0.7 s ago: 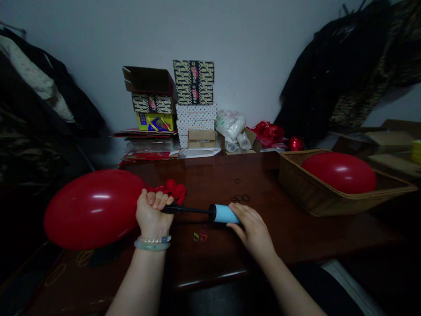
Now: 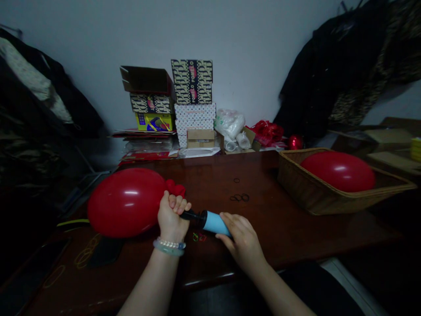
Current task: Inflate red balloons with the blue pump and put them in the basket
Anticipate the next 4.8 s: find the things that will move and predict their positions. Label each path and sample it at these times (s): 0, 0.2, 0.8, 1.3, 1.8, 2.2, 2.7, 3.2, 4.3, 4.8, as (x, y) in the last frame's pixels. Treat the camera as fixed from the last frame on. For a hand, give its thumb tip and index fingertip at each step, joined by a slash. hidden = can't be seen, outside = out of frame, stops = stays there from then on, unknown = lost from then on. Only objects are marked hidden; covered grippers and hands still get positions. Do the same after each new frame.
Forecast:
inflated red balloon: (127, 203) (130, 199) (86, 212) (112, 203) (118, 202) (83, 214) (111, 203) (115, 202) (106, 210) (97, 212)
left hand: (171, 190)/(171, 207) (173, 190)/(173, 208) (143, 189)/(142, 207) (161, 189)/(161, 208) (168, 190)/(170, 209) (148, 188)/(148, 207) (161, 189)/(162, 209) (166, 190)/(169, 210) (164, 191)/(167, 211) (159, 190)/(160, 209)
right hand: (220, 234)/(220, 214) (220, 233)/(220, 214) (226, 228)/(225, 209) (224, 230)/(223, 211) (220, 232)/(220, 212) (227, 227)/(227, 208) (223, 230)/(223, 212) stops

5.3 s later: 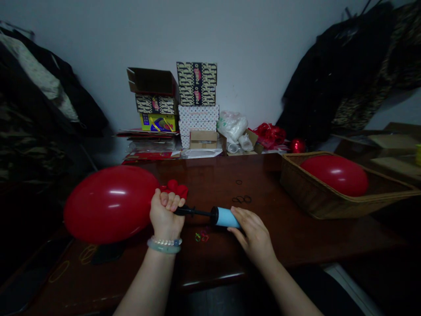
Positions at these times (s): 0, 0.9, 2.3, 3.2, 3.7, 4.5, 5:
inflated red balloon: (112, 205) (97, 207) (95, 206) (116, 201) (102, 202) (115, 208) (107, 204)
left hand: (163, 188)/(164, 206) (159, 187)/(159, 205) (157, 186)/(157, 204) (172, 188)/(173, 207) (166, 188)/(168, 206) stops

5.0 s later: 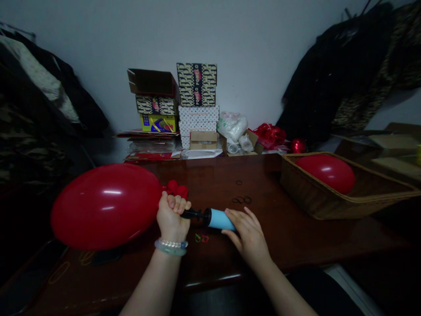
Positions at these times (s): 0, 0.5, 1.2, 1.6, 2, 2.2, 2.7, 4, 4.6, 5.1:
inflated red balloon: (107, 206) (100, 212) (127, 200) (94, 204) (108, 208) (110, 205) (129, 200) (127, 200) (113, 202) (114, 209)
blue and black hand pump: (213, 219) (224, 216) (212, 220) (216, 216) (221, 216) (219, 218) (212, 220) (211, 220) (215, 218) (217, 218)
left hand: (168, 190)/(170, 208) (156, 190)/(156, 208) (177, 192)/(176, 209) (161, 188)/(162, 206) (155, 189)/(155, 205) (162, 189)/(162, 206) (176, 191)/(178, 208) (173, 192)/(173, 208) (166, 191)/(167, 206) (165, 193)/(165, 207)
right hand: (226, 229)/(226, 212) (236, 225)/(235, 209) (224, 231)/(223, 214) (229, 227)/(228, 210) (235, 226)/(233, 209) (232, 228)/(230, 211) (224, 232)/(223, 214) (223, 232)/(221, 214) (228, 229)/(227, 211) (230, 228)/(228, 210)

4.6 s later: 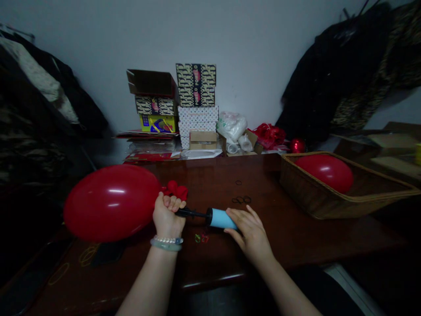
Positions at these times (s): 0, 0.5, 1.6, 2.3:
inflated red balloon: (112, 203) (113, 209) (94, 214) (128, 204)
left hand: (165, 191)/(166, 206) (164, 193)/(165, 207) (153, 190)/(154, 206) (175, 191)/(174, 207)

